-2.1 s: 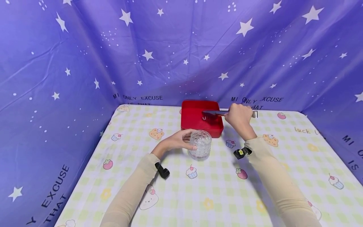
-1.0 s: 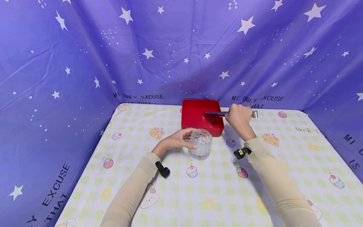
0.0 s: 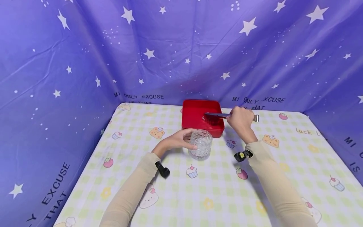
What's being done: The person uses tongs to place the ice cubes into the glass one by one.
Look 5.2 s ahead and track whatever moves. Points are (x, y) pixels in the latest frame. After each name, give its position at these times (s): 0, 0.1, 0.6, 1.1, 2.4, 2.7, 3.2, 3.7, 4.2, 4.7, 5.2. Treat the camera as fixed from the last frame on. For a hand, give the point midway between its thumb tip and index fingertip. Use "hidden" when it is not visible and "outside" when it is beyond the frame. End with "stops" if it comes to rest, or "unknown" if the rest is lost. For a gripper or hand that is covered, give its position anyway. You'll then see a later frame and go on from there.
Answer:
clear ice cube: (204, 119) (204, 118) (202, 116) (203, 112) (202, 116) (202, 120) (202, 125) (201, 130) hidden hidden hidden
right hand: (235, 118) (236, 117) (235, 117) (239, 115) (243, 118) (242, 121) (240, 121) (238, 123) (237, 123) (237, 114) (237, 111)

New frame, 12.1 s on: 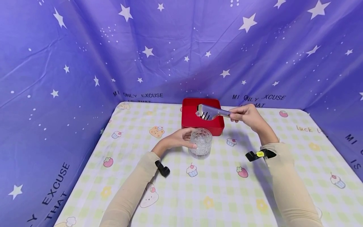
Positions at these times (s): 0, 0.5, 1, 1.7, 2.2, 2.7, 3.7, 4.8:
metal tongs: (223, 113) (223, 116) (225, 116) (225, 118) (225, 118) (223, 118) (225, 101) (244, 94)
right hand: (233, 115) (234, 117) (236, 117) (237, 118) (236, 118) (235, 118) (235, 105) (252, 100)

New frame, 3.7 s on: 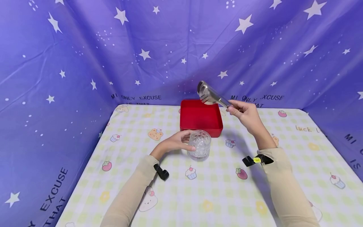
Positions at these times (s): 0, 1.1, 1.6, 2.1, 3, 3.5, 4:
metal tongs: (223, 102) (241, 95) (242, 101) (242, 104) (239, 114) (237, 117) (236, 118)
right hand: (232, 106) (250, 101) (253, 106) (252, 109) (249, 118) (247, 121) (245, 124)

